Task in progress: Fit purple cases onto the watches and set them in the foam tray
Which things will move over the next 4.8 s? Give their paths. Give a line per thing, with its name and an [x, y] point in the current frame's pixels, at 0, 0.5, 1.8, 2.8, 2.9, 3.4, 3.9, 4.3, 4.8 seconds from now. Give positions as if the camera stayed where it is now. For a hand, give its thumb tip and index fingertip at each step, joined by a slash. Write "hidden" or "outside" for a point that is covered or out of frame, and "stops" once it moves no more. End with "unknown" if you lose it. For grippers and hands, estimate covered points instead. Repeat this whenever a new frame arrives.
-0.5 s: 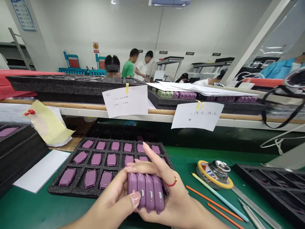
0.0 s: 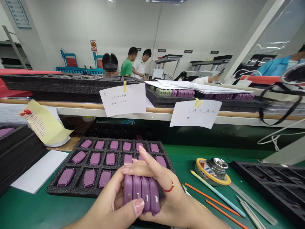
purple smartwatch: [154, 195] [153, 196] [146, 196] [144, 194] [143, 190] [135, 179] [141, 185] [136, 186] [135, 192]
purple smartwatch: [145, 193] [144, 195] [138, 198] [135, 185] [137, 183] [127, 180] [130, 183] [125, 185] [122, 192]
purple smartwatch: [137, 190] [136, 190] [129, 202] [129, 185] [128, 182] [120, 182] [123, 185] [119, 185] [117, 191]
purple smartwatch: [128, 190] [127, 190] [121, 205] [122, 185] [121, 183] [115, 181] [117, 183] [114, 182] [112, 186]
clear screen film: hidden hidden hidden hidden hidden [135, 178] [135, 154] [130, 151] [127, 159]
left hand: [143, 199]/[139, 164] [139, 187]/[137, 164] [143, 204]/[147, 177] [150, 194]/[144, 167] [143, 178]/[147, 172] [130, 171]/[137, 175] [132, 172]/[139, 171] [126, 172]/[141, 175] [125, 176]/[144, 187]
right hand: [131, 208]/[141, 149] [132, 204]/[140, 151] [158, 157]/[138, 140] [127, 202]/[128, 151] [129, 205]/[125, 154] [137, 186]/[142, 188] [143, 172]/[145, 166] [128, 209]/[129, 169] [122, 220]/[127, 172]

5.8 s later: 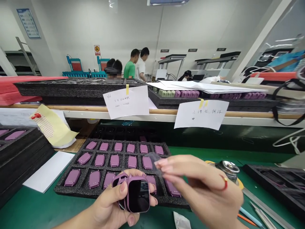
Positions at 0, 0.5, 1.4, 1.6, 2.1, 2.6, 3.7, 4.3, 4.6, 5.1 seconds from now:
purple smartwatch: [139, 195] [136, 190] [149, 163] [141, 168] hidden hidden hidden hidden hidden hidden
purple smartwatch: [126, 195] [126, 190] [124, 169] [112, 162] [131, 182] [137, 191] [133, 191] [135, 189] [146, 160] [143, 163]
purple smartwatch: [121, 190] [120, 188] [117, 170] [110, 170] [121, 185] [126, 192] [122, 193] [122, 182] [118, 172] [130, 183]
purple smartwatch: [116, 186] [113, 186] [110, 170] [107, 175] [115, 188] [120, 194] [116, 196] [117, 182] [115, 180] [119, 190]
clear screen film: [153, 160] [136, 188] hidden hidden hidden hidden hidden hidden hidden hidden
clear screen film: hidden hidden hidden hidden [132, 182] [147, 181] [134, 190] hidden hidden hidden
left hand: [127, 182]/[141, 175] [127, 180]/[138, 173] [127, 159]/[125, 156] [113, 151]/[118, 154] [127, 159]/[138, 178] [133, 165]/[143, 179] [130, 166]/[142, 179] [131, 167]/[135, 178] [121, 156]/[126, 161] [126, 160]/[135, 182]
right hand: [164, 171]/[164, 168] outside/[127, 206] [146, 174]/[144, 156] [143, 174]/[142, 164] [130, 202]/[133, 187] [147, 172]/[151, 180] [143, 215]/[131, 211] [135, 203]/[133, 173] [145, 165]/[144, 155] [132, 201]/[137, 183]

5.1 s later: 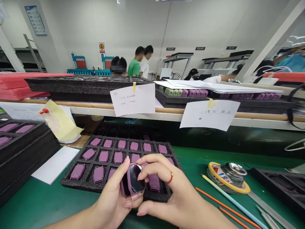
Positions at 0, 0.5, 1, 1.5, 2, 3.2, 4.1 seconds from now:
purple smartwatch: [136, 179] [140, 186] [137, 185] [138, 183] [140, 188] hidden hidden
purple smartwatch: [125, 184] [128, 190] [125, 189] [126, 190] [128, 190] [140, 179] [140, 186]
clear screen film: [137, 179] [162, 165] [157, 157] [138, 184] hidden hidden hidden
left hand: [133, 156]/[141, 178] [136, 159]/[154, 179] [135, 159]/[151, 175] [134, 160]/[146, 175] [137, 162]/[147, 175] [138, 157]/[143, 173] [140, 161]/[152, 175]
right hand: [138, 196]/[143, 179] [173, 158]/[173, 165] [167, 168]/[166, 171] [141, 210]/[137, 195] [134, 209]/[137, 169] [143, 179]/[143, 183] [166, 208]/[146, 196]

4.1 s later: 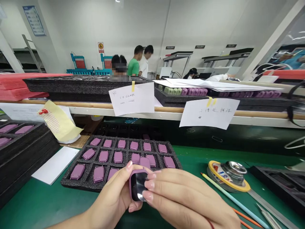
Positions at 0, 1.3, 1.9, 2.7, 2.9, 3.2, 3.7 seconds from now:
purple smartwatch: [139, 186] [145, 163] [140, 163] [155, 130] [160, 129] [131, 129] hidden
left hand: [139, 161]/[152, 175] [129, 147]/[128, 158] [140, 162]/[135, 175] [140, 167]/[137, 180] [141, 168]/[138, 181] [142, 170]/[139, 183] [142, 172]/[142, 183]
right hand: [165, 208]/[145, 196] [147, 169]/[143, 154] [146, 172]/[139, 165] [150, 131]/[151, 128] [154, 132]/[155, 129] [128, 131]/[129, 127] [107, 135]/[108, 129]

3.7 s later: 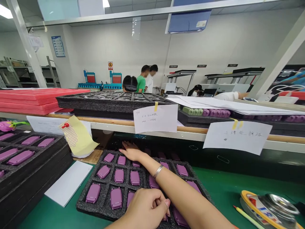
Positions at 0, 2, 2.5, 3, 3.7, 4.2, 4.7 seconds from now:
stack of four purple smartwatches: hidden hidden hidden [136, 139] [174, 208] [188, 227] outside
right hand: [121, 149]/[122, 143] [120, 140]/[121, 137] unknown

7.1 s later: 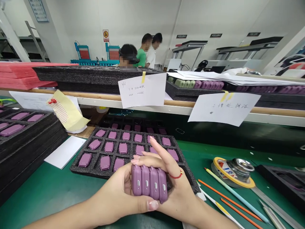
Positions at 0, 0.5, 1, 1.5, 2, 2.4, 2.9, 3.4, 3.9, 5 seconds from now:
stack of four purple smartwatches: [149, 183] [151, 183] [148, 185] [141, 188] [138, 185] [140, 193] [138, 189] [136, 189] [137, 189] [134, 175]
left hand: [165, 205]/[159, 176] [146, 182]/[153, 171] [153, 181]/[154, 166] [162, 208]/[154, 171] [157, 201]/[149, 167] [155, 201]/[156, 176] [155, 200]/[156, 176] [154, 196]/[158, 177] [154, 201]/[156, 177] [150, 183]/[142, 159]
right hand: [135, 200]/[151, 138] [138, 194]/[153, 138] [139, 192]/[148, 141] [135, 201]/[142, 154] outside/[159, 165] [161, 162]/[138, 143] [147, 192]/[130, 159] [144, 185]/[132, 165] [155, 174]/[133, 164] [146, 160]/[133, 158]

